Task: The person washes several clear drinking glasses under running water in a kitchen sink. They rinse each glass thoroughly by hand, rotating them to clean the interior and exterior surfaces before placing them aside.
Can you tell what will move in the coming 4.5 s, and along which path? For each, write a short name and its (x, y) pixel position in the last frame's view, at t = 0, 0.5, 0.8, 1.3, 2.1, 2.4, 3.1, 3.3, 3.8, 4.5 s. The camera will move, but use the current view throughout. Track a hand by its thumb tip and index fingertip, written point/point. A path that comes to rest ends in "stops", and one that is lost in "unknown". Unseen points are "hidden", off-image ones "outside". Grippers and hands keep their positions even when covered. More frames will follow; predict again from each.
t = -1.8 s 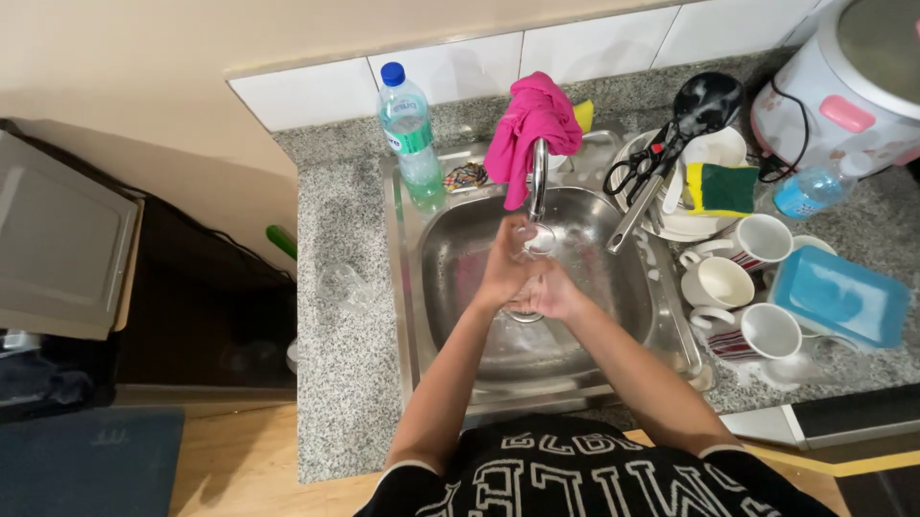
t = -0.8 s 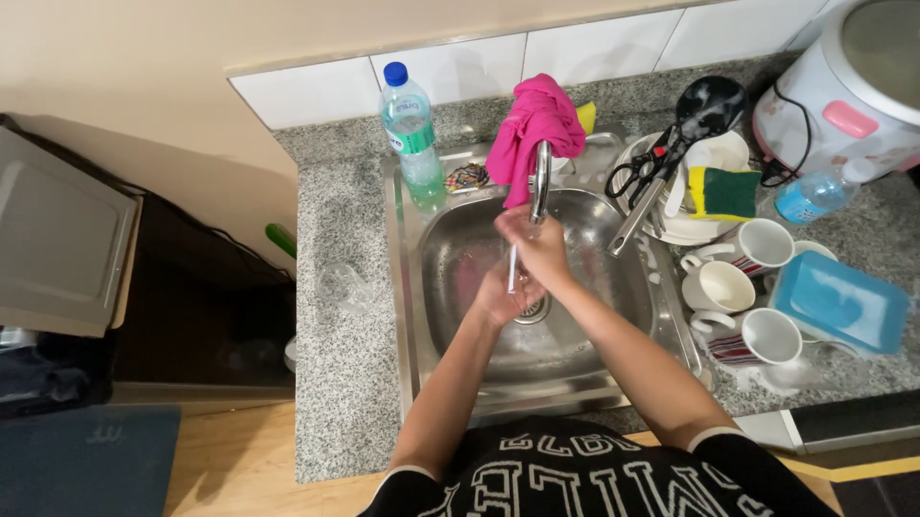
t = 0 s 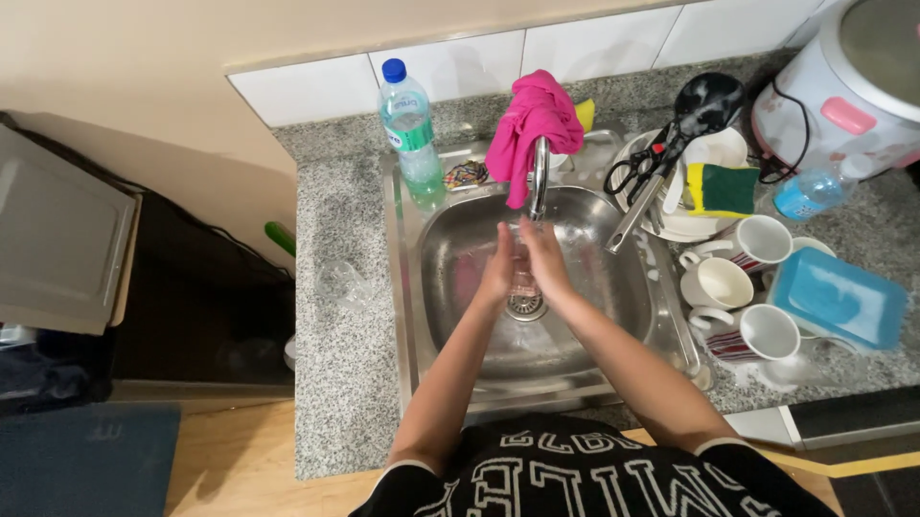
clear drinking glass: (522, 261) (505, 242) (513, 247) (521, 249) (517, 253) (527, 246) (521, 248) (526, 266) (527, 259) (520, 264)
left hand: (500, 225)/(533, 251) (507, 217)/(509, 226) (508, 227)/(523, 230) (510, 230)/(500, 203) (493, 242)/(519, 255) (518, 253)/(515, 227) (550, 274)/(519, 254) (526, 266)/(536, 266) (555, 282)/(544, 260) (500, 209)/(523, 238)
right hand: (534, 221)/(531, 215) (497, 262)/(508, 218) (531, 237)/(515, 236) (514, 282)/(522, 231) (495, 238)/(511, 205) (556, 207)/(544, 222) (491, 240)/(504, 219) (508, 219)/(501, 207) (501, 208)/(504, 230) (497, 223)/(526, 215)

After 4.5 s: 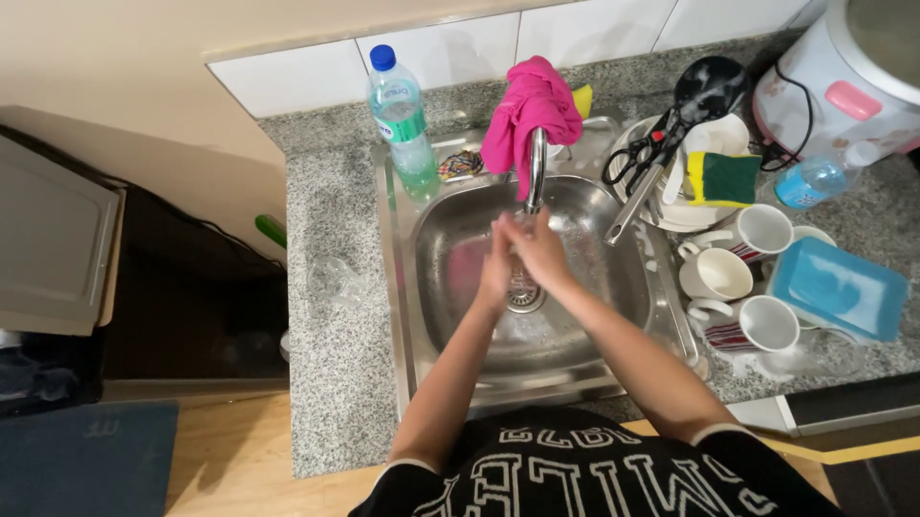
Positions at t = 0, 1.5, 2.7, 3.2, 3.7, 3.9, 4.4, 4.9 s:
left hand: (500, 202)/(523, 231) (502, 248)/(525, 255) (493, 226)/(522, 239) (552, 249)/(529, 207) (499, 238)/(501, 241) (497, 233)/(522, 254) (528, 229)/(522, 250) (514, 225)/(526, 249)
right hand: (497, 216)/(527, 207) (498, 229)/(503, 211) (514, 225)/(502, 220) (544, 233)/(516, 253) (510, 220)/(528, 205) (502, 225)/(520, 205) (526, 213)/(513, 211) (528, 207)/(523, 208)

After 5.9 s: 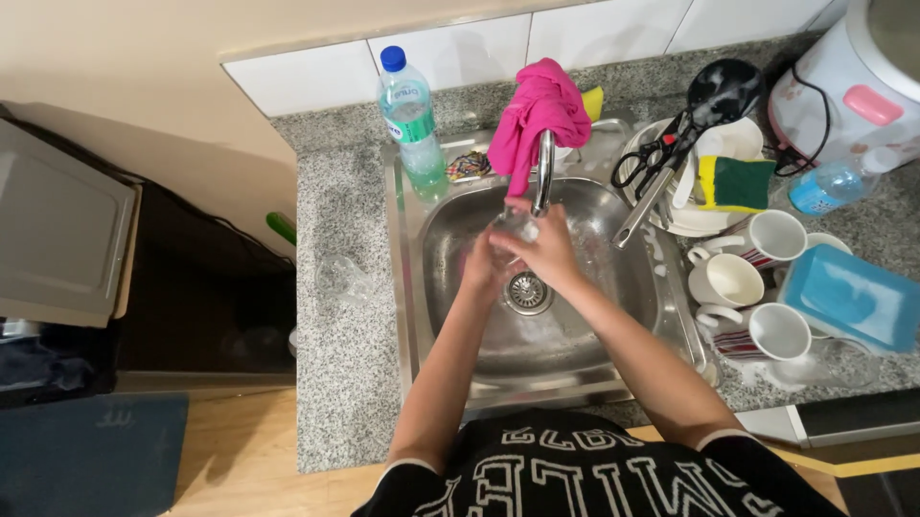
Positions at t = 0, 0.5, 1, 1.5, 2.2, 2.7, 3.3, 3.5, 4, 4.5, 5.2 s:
clear drinking glass: (512, 234) (526, 239) (525, 266) (512, 262) (515, 240) (522, 244) (523, 258) (517, 245) (516, 256) (520, 267) (500, 243)
left hand: (490, 224)/(505, 233) (505, 245)/(503, 238) (503, 228)/(536, 241) (504, 231)/(513, 246) (544, 258)/(496, 200) (496, 237)/(522, 242) (512, 257)/(524, 263) (494, 230)/(504, 253) (496, 219)/(522, 226) (495, 221)/(529, 233) (479, 220)/(487, 215)
right hand: (491, 244)/(505, 204) (510, 256)/(519, 210) (519, 208)/(518, 233) (505, 224)/(500, 223) (535, 222)/(525, 225) (487, 248)/(509, 214) (517, 209)/(519, 221) (511, 250)/(512, 219) (511, 239)/(494, 232) (504, 255)/(512, 240) (496, 267)/(487, 244)

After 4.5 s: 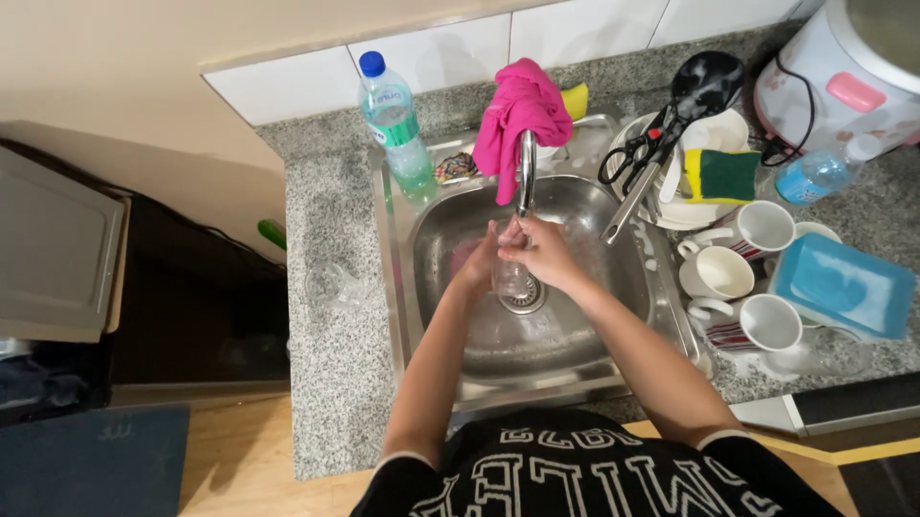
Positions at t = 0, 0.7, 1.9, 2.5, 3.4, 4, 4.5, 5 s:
clear drinking glass: (512, 267) (491, 244) (492, 257) (508, 253) (514, 255) (503, 244) (514, 263) (509, 261)
left hand: (487, 221)/(520, 233) (470, 221)/(478, 216) (484, 219)/(483, 230) (507, 228)/(499, 233) (527, 244)/(512, 244) (499, 239)/(473, 221) (490, 228)/(529, 246) (533, 280)/(504, 245)
right hand: (495, 256)/(503, 240) (487, 268)/(478, 245) (494, 268)/(494, 258) (490, 227)/(492, 212) (539, 209)/(506, 212) (513, 225)/(523, 224) (488, 237)/(488, 223) (532, 233)/(522, 223)

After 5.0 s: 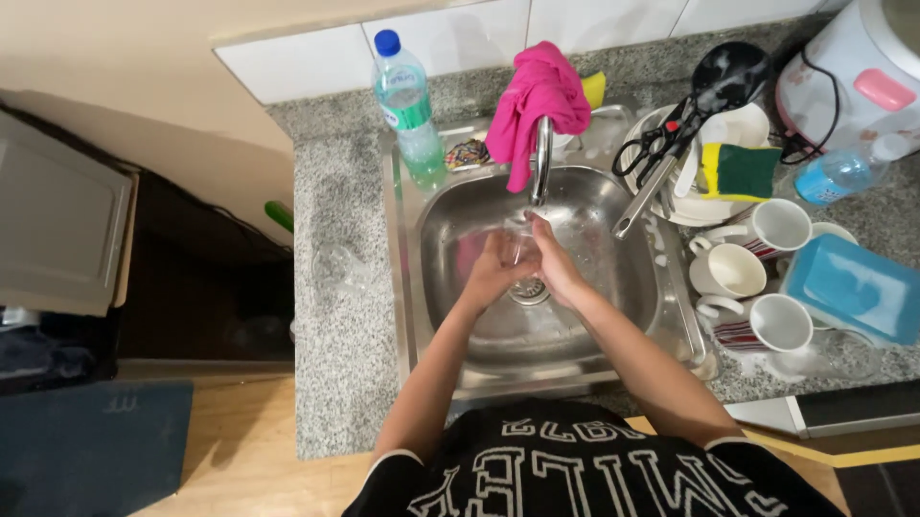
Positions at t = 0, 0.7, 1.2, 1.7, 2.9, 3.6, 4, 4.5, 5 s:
clear drinking glass: (519, 248) (458, 273) (389, 291) (367, 302) (347, 290) stops
clear drinking glass: (834, 355) (834, 355) (834, 355) (834, 355) (834, 355) (789, 344) (771, 311) (595, 264) (525, 221)
left hand: (540, 270)/(512, 234) (478, 300)/(441, 255) (395, 325)/(351, 292) (368, 317)/(327, 300) (733, 329)/(727, 302) (776, 324)/(779, 302) (815, 337)/(817, 286) (616, 317)/(582, 235) (538, 251)/(509, 196)
right hand: (542, 222)/(531, 212) (469, 238)/(469, 238) (366, 325)/(357, 259) (358, 329)/(356, 277) (796, 316)/(801, 303) (814, 346)/(866, 312) (783, 330)/(861, 271) (578, 280)/(609, 210) (501, 232)/(526, 187)

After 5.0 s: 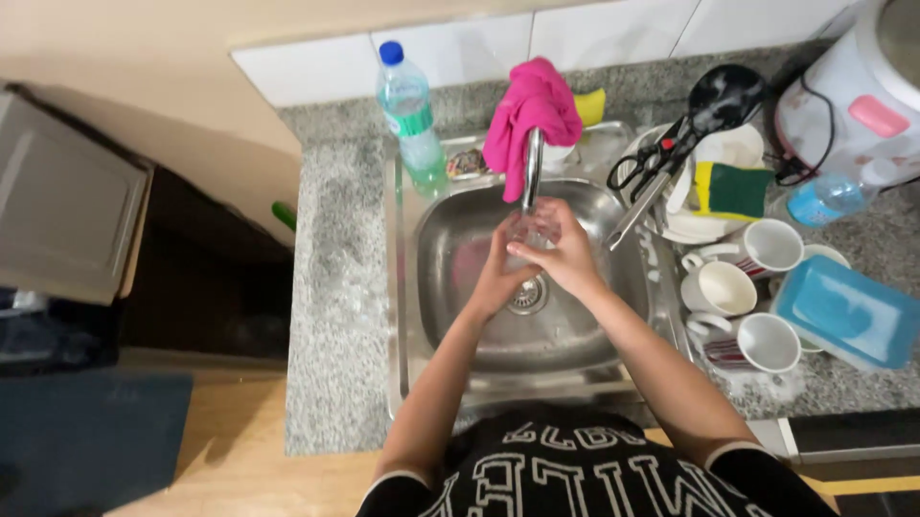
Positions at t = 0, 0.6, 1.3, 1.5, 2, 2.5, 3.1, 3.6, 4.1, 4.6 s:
clear drinking glass: (532, 236) (520, 234) (528, 238) (509, 238) (498, 228) (499, 235) (497, 236) (491, 231) (491, 230) (497, 234)
left hand: (545, 270)/(517, 213) (546, 235)/(523, 197) (511, 207)/(514, 198) (484, 213)/(505, 212) (476, 211)/(495, 214) (465, 212)/(494, 218) (470, 215)/(467, 217) (485, 220)/(479, 214) (477, 225)/(475, 214) (478, 225)/(482, 217)
right hand: (507, 250)/(535, 205) (546, 230)/(533, 235) (543, 217)/(537, 233) (512, 202)/(517, 201) (497, 247)/(507, 241) (507, 256)/(502, 248) (498, 246)/(495, 222) (499, 249)/(503, 232) (501, 249)/(504, 232) (500, 255)/(491, 229)

